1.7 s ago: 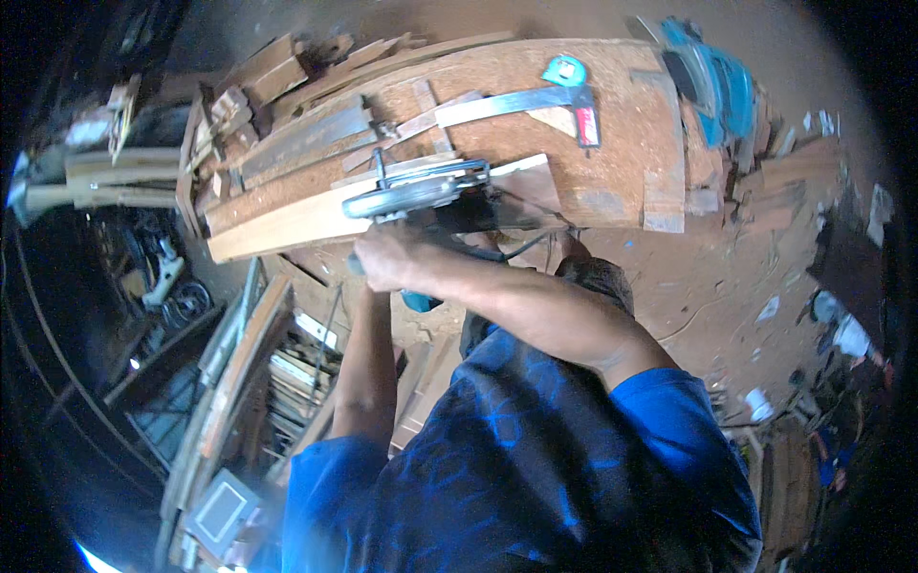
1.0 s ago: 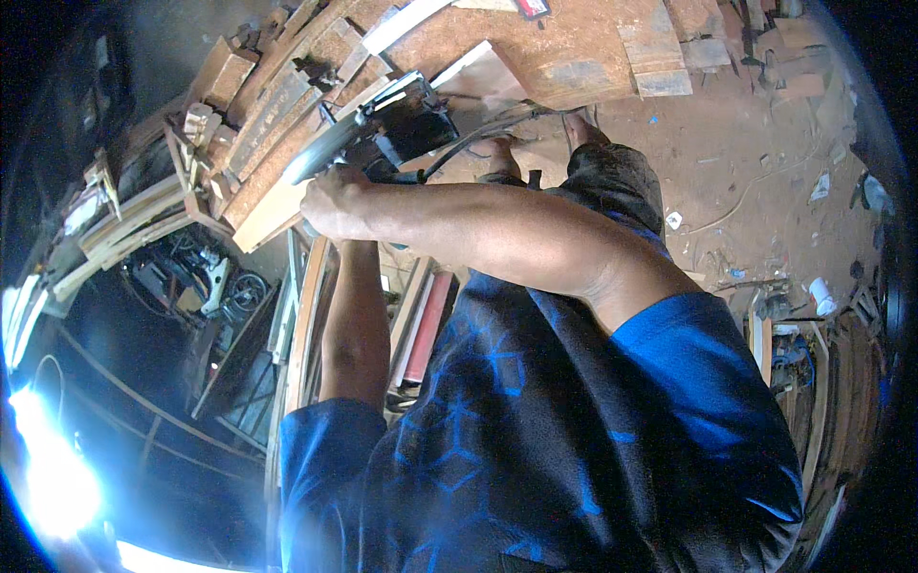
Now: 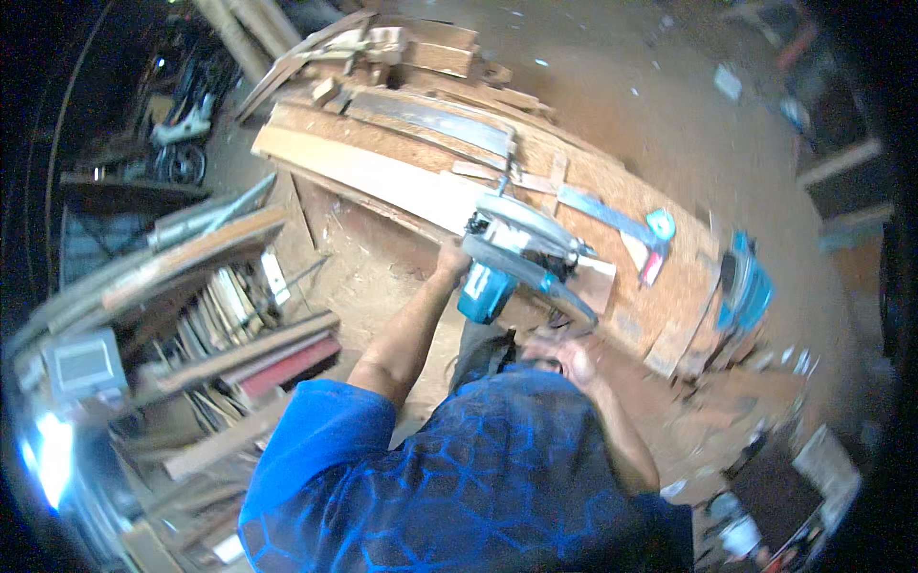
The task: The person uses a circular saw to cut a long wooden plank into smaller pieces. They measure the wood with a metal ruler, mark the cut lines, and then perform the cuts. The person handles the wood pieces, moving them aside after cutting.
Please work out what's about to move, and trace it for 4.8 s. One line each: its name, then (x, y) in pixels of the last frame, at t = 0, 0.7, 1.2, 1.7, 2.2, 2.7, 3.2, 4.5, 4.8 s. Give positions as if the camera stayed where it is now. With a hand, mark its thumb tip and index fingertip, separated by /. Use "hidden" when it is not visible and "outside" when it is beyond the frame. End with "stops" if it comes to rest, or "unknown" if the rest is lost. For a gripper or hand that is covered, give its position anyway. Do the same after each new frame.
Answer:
teal circular saw: (516, 259) (529, 244) (520, 248) (481, 225) (444, 206) (402, 192) (371, 179) (315, 154) (305, 151)
left hand: (474, 240)/(474, 246) (497, 236)/(487, 244) (499, 242)/(487, 252) (464, 224)/(457, 234) (428, 207)/(427, 219) (393, 193)/(394, 205) (368, 183)/(369, 194) (320, 163)/(322, 172) (309, 159)/(313, 166)
right hand: (561, 332)/(541, 336) (505, 272)/(510, 247) (506, 269)/(512, 251) (459, 244)/(466, 227) (419, 222)/(429, 206) (376, 202)/(385, 189) (347, 191)/(357, 179) (288, 162)/(296, 152) (281, 159)/(288, 150)

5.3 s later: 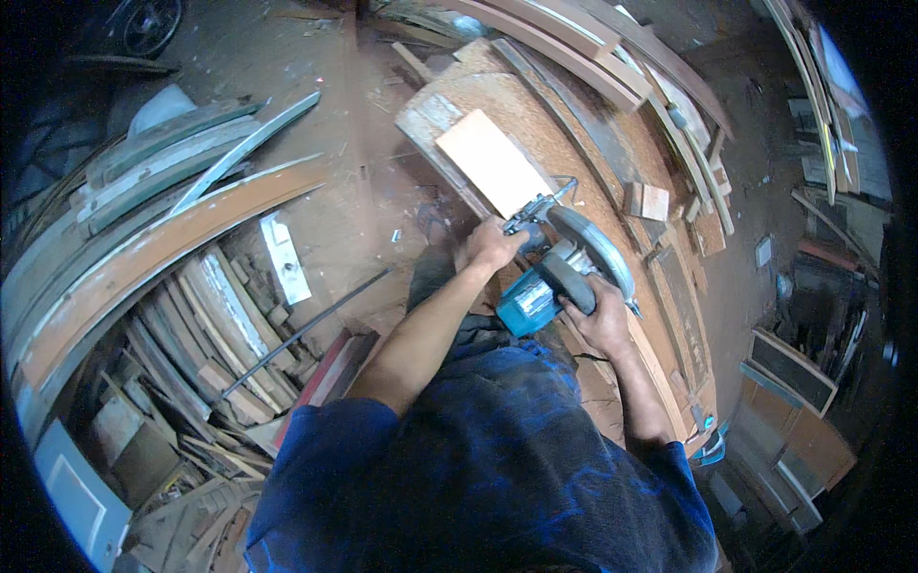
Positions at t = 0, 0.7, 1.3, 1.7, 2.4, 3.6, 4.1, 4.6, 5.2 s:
teal circular saw: (564, 268) (537, 222) (520, 197) (510, 172) (503, 159) (605, 293) (564, 484) (503, 470) (492, 477)
wide pale yellow plank: (514, 189) (514, 189) (514, 189) (514, 189) (514, 189) (540, 210) (566, 277) (556, 293) (576, 298)
left hand: (526, 238)/(506, 232) (496, 191)/(483, 194) (481, 170)/(464, 169) (469, 148)/(452, 148) (460, 133)/(444, 129) (502, 181)/(495, 178) (583, 285)/(587, 249) (578, 307)/(592, 270) (594, 249)/(588, 237)
right hand: (566, 305)/(575, 284) (529, 244)/(543, 230) (509, 214)/(522, 203) (491, 182)/(503, 167) (478, 164)/(491, 158) (607, 335)/(624, 325) (569, 500)/(572, 502) (503, 509)/(497, 511) (490, 499)/(483, 500)

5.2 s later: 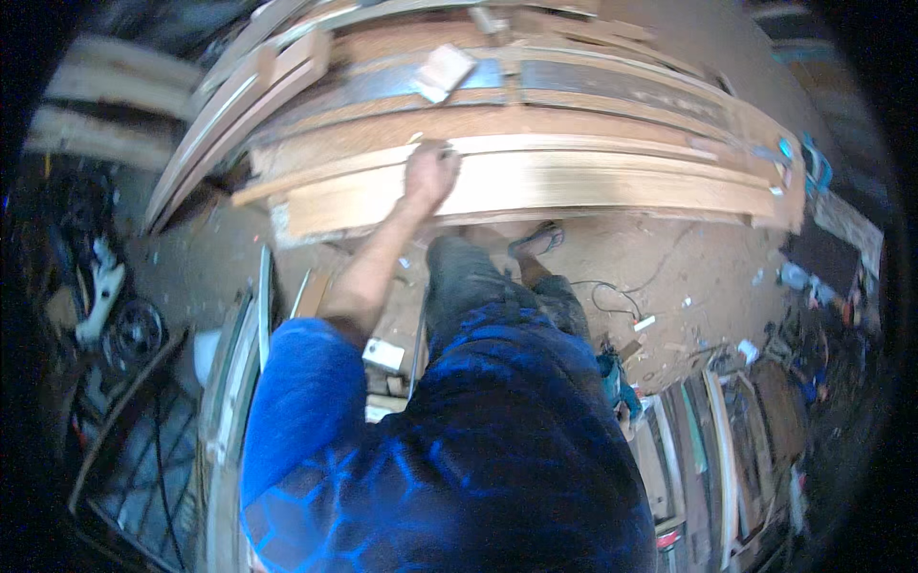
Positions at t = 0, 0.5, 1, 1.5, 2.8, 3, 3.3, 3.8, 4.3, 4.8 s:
teal circular saw: (614, 384) (655, 375) (757, 351) (849, 291) (815, 185) stops
wide pale yellow plank: (524, 186) (593, 166) (621, 164) (621, 164) (614, 177) (586, 170) (594, 209) (646, 215) (647, 245) (639, 232)
left hand: (460, 156)/(450, 151) (550, 178)/(547, 182) (568, 237)/(559, 242) (626, 217)/(618, 219) (714, 286)/(706, 287) (734, 238)/(725, 240) (760, 233)/(731, 238) (814, 285)/(799, 261) (848, 317)/(848, 291) (833, 306)/(824, 279)
right hand: (626, 405)/(622, 410) (662, 376)/(661, 375) (757, 363)/(757, 352) (847, 292)/(851, 274) (768, 219)/(764, 180) (748, 217)/(747, 168) (776, 244)/(754, 218) (840, 287)/(832, 249) (865, 304)/(864, 278) (859, 281)/(850, 268)

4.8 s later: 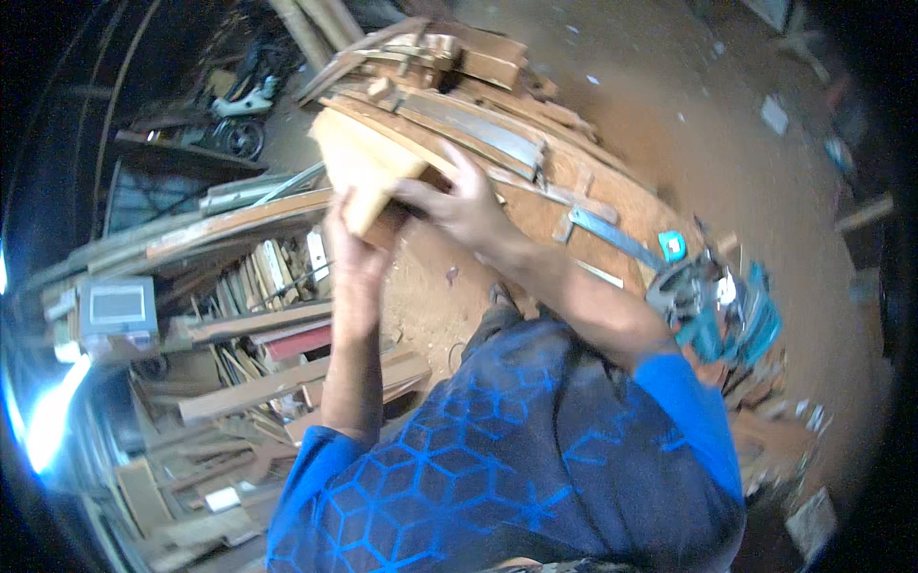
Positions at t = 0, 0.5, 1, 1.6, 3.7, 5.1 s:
wide pale yellow plank: (366, 165) (420, 193) (361, 142) (316, 150) (213, 303) (235, 315)
left hand: (352, 191)/(377, 178) (475, 258)/(500, 268) (374, 194)/(397, 199) (299, 191)/(323, 191) unknown
right hand: (410, 185)/(410, 171) (506, 271)/(516, 253) (404, 173)/(415, 169) (300, 185)/(321, 168) (262, 287)/(275, 306) (440, 208)/(458, 206)

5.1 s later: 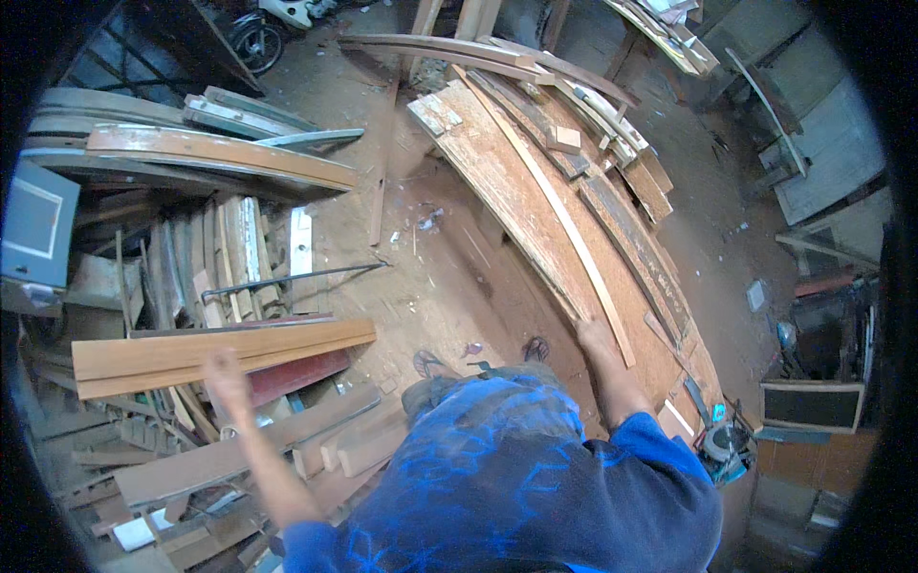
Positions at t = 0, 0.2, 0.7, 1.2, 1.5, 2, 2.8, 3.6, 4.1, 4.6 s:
thin pale wood strip: (559, 212) (536, 208) (511, 193) (407, 319) (243, 428) (164, 448) (196, 409) stops
long pinkish plank with a knot: (438, 46) (438, 46) (438, 46) (438, 46) (438, 46) (438, 46) (438, 46) (427, 58) (416, 69) (456, 113)
left hand: (210, 369)/(202, 367) (367, 385)/(363, 385) (533, 331)/(512, 313) (465, 355)/(455, 344) (206, 463)/(208, 441) unknown
right hand: (561, 316)/(571, 317) (589, 335)/(603, 328) (572, 307)/(570, 302) (431, 322)/(414, 344) (390, 316)/(390, 340) (429, 275)/(427, 292) (486, 251)/(485, 263) (489, 69)/(497, 65) (453, 76)/(464, 67) (505, 136)/(493, 156)

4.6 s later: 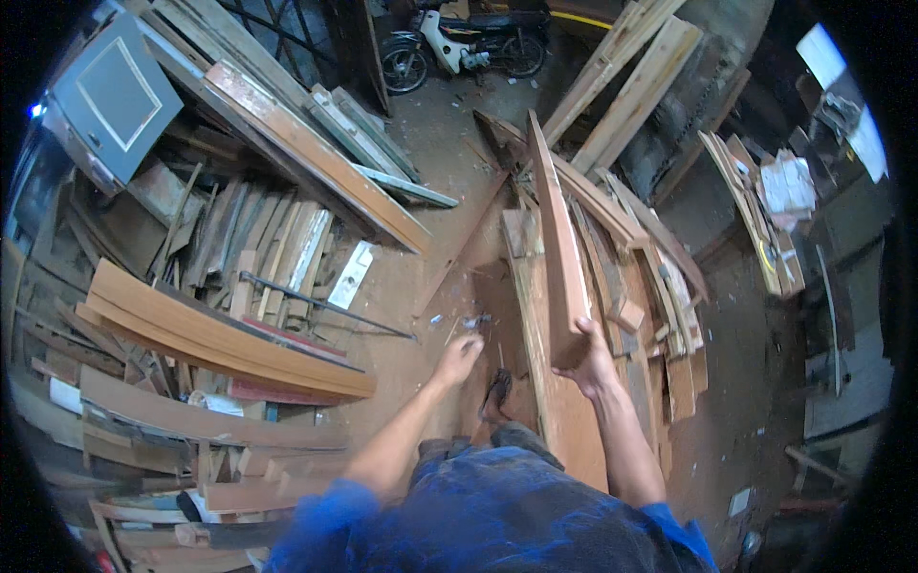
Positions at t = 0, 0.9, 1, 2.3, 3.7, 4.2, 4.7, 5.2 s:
long pinkish plank with a knot: (561, 251) (554, 402) (562, 410) (650, 498) (530, 399) (539, 437) (535, 419) (533, 489)
left hand: (481, 345)/(481, 341) (560, 388)/(554, 393) (564, 401)/(562, 404) outside (522, 458)/(544, 456) (543, 435)/(537, 451) (538, 388)/(534, 404) (466, 435)/(457, 439)
right hand: (582, 321)/(564, 328) outside outside/(582, 572) unknown

